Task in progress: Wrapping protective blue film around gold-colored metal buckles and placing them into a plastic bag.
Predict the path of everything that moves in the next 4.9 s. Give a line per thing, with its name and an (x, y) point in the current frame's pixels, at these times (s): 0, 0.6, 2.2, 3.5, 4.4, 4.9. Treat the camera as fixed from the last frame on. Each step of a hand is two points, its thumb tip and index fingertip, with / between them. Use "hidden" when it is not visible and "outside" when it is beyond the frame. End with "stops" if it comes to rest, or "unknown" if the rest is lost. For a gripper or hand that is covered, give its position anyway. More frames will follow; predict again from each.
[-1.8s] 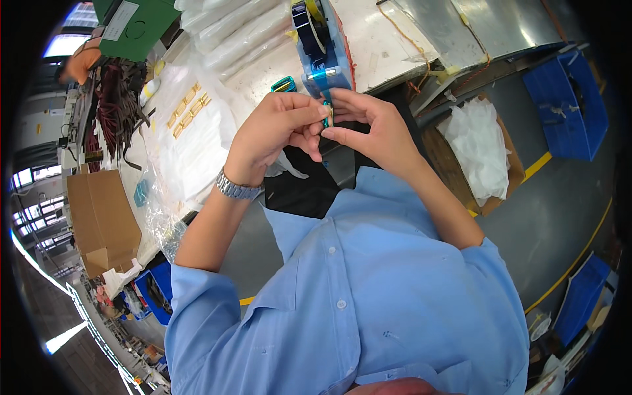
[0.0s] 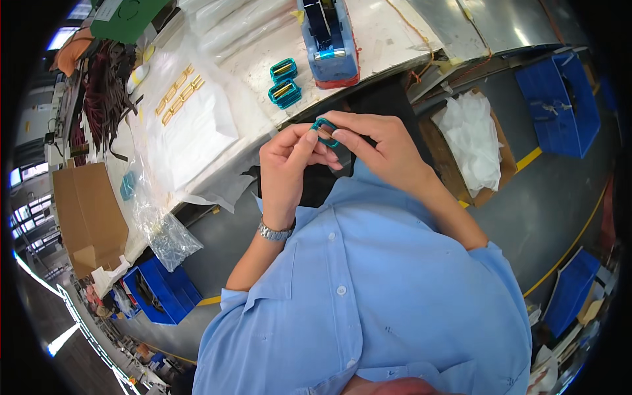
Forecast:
blue-wrapped gold buckle: (326, 132) (326, 142) (289, 88) hidden hidden hidden
stack of blue-wrapped buckles: (285, 94) (285, 94) (290, 93) (343, 123) (339, 121) (338, 141)
stack of blue-wrapped buckles: (283, 70) (283, 70) (283, 70) (286, 70) (304, 98) (333, 135)
left hand: (312, 131)/(326, 133) (317, 151)/(318, 125) (293, 107)/(273, 84) (281, 64)/(269, 61) (305, 107)/(303, 90) (336, 155)/(324, 129)
right hand: (341, 131)/(329, 117) (336, 137)/(333, 137) (331, 42)/(332, 47) (337, 119)/(322, 121) (337, 116)/(323, 112) (342, 104)/(317, 125)

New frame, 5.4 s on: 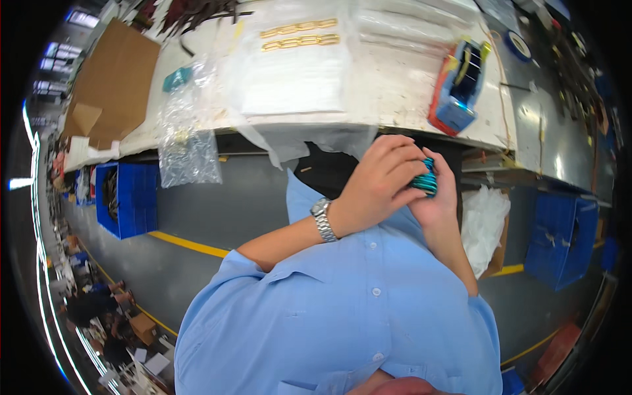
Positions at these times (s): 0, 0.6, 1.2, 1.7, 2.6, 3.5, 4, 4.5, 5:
stack of blue-wrapped buckles: (425, 178) (397, 165) (329, 153) (190, 201) (159, 168) (202, 71) (201, 72) (196, 68) (194, 67)
stack of blue-wrapped buckles: (425, 169) (403, 150) (342, 135) (202, 184) (166, 155) hidden hidden hidden hidden
clear plastic bag: (188, 128) (188, 128) (188, 128) (188, 128) (168, 138) (190, 123) (195, 122) (193, 125) (189, 125)
left hand: (419, 194)/(424, 171) (397, 185)/(392, 136) (346, 167)/(315, 128) (206, 199)/(200, 178) (168, 161)/(170, 148) (214, 75)/(192, 71) (202, 91)/(194, 81) (209, 77)/(210, 65) (203, 82)/(206, 63)
right hand: (431, 149)/(418, 147) (403, 120)/(376, 125) (320, 106)/(307, 128) (220, 172)/(214, 151) (163, 155)/(165, 149) (182, 139)/(184, 129) (205, 107)/(219, 118) (213, 106)/(220, 117) (214, 106)/(218, 118)

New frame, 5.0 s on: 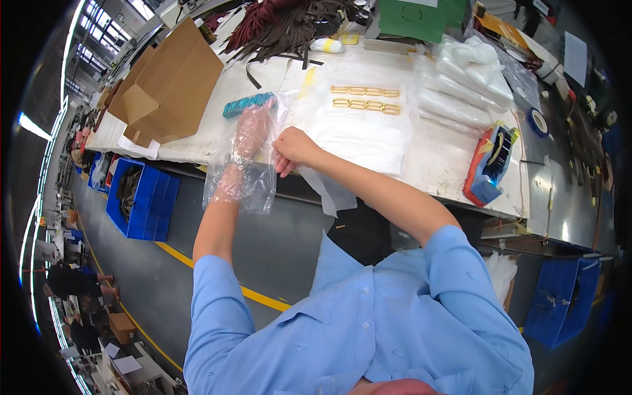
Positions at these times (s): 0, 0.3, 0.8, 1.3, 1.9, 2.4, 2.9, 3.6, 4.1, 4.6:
clear plastic bag: (247, 153) (252, 153) (264, 149) stops
gold metal buckle: (391, 109) (391, 109) (391, 109) (397, 110) (400, 107) (403, 104) (459, 226) (459, 232) (461, 230) (464, 231)
blue protective film strip: hidden hidden (492, 183) (492, 183) (489, 184) (472, 212) (471, 215) (476, 210) stops
left hand: (266, 117)/(274, 99) (262, 132)/(267, 116) (294, 244)/(298, 245) (394, 106)/(394, 104) (388, 111)/(390, 109) (399, 102)/(397, 105) (455, 221)/(454, 224) (460, 230)/(456, 231) (460, 229)/(457, 231) (461, 226)/(463, 228)
right hand: (277, 144)/(277, 155) (280, 148)/(280, 157) (413, 236)/(407, 238) (508, 181)/(496, 186) (492, 175)/(488, 181) (462, 229)/(457, 235) (457, 241)/(453, 237) (456, 245)/(454, 230) (457, 240)/(454, 229) (467, 242)/(457, 233)

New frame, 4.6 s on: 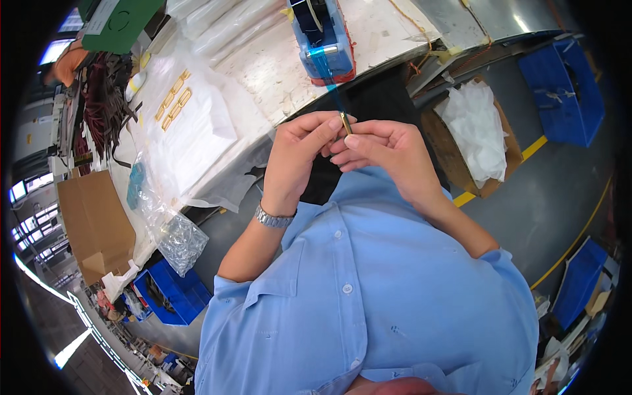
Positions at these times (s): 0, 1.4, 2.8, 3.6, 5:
gold metal buckle: (346, 124) (332, 105) (324, 95) (319, 88) (331, 137)
blue protective film strip: (331, 89) (325, 75) (319, 71) (318, 62) (320, 51)
left hand: (338, 122)/(348, 118) (321, 121)/(323, 116) (315, 92)/(320, 108) (315, 71)/(304, 94) (324, 144)/(324, 121)
right hand: (353, 139)/(338, 134) (330, 120)/(325, 98) (327, 108)/(319, 107) (315, 104)/(320, 71) (338, 132)/(329, 122)

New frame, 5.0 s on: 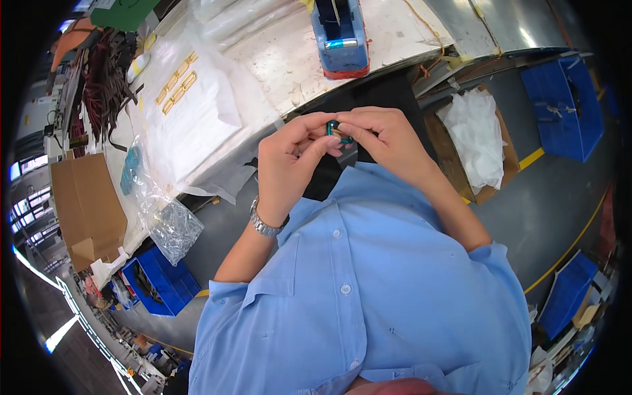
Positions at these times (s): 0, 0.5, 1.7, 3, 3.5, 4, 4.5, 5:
gold metal buckle: (340, 132) (288, 83) (290, 69) stops
gold metal buckle: (190, 80) (190, 80) (190, 80) (349, 143) (354, 138) (356, 136) (355, 138) (362, 134)
blue protective film strip: (336, 43) (336, 43) (369, 88) (353, 95) (352, 88) stops
left hand: (332, 139)/(333, 115) (293, 97)/(283, 77) (191, 93)/(192, 88) (339, 141)/(345, 134) (351, 134)/(355, 131) (351, 130)/(356, 131) (353, 134)/(355, 135) (347, 130)/(354, 127)
right hand: (346, 127)/(337, 117) (344, 107)/(333, 94) (377, 126)/(374, 131) (369, 153)/(365, 151) (371, 155)/(360, 145) (370, 154)/(355, 146) (363, 154)/(351, 146) (369, 150)/(355, 144)

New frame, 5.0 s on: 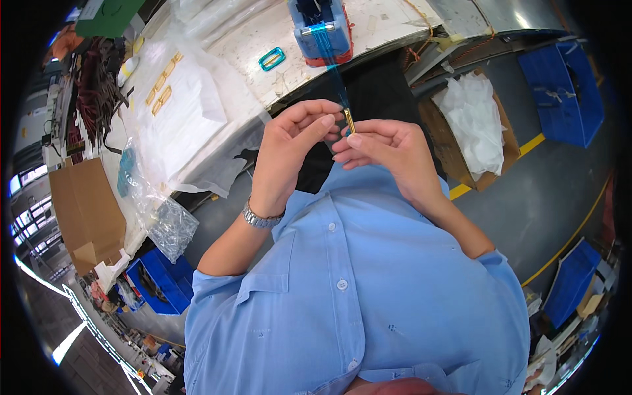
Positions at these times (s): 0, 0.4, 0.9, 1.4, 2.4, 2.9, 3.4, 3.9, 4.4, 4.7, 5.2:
gold metal buckle: (350, 121) (351, 121) (340, 114) (342, 103) (328, 78) (323, 61) (328, 86) (332, 110) (303, 99) (271, 58) (271, 57)
blue protective film strip: (335, 71) (336, 70) (331, 66) (334, 65) (321, 48) (319, 39) (318, 37) (320, 30) (320, 30) (320, 30) (321, 25)
left hand: (332, 117)/(340, 114) (344, 114)/(353, 119) (337, 108)/(347, 120) (337, 103)/(342, 120) (326, 66)/(324, 87) (311, 54)/(307, 69) (321, 77)/(322, 51) (321, 120)/(321, 94) (299, 115)/(294, 90) (269, 67)/(259, 53) (276, 64)/(268, 47)
right hand: (355, 136)/(341, 132) (356, 137)/(342, 134) (350, 133)/(349, 104) (340, 118)/(339, 92) (335, 97)/(331, 64) (319, 77)/(320, 55) (322, 66)/(318, 55) (343, 113)/(334, 94) (319, 98)/(306, 82) (345, 87)/(332, 74) (318, 16)/(321, 22)

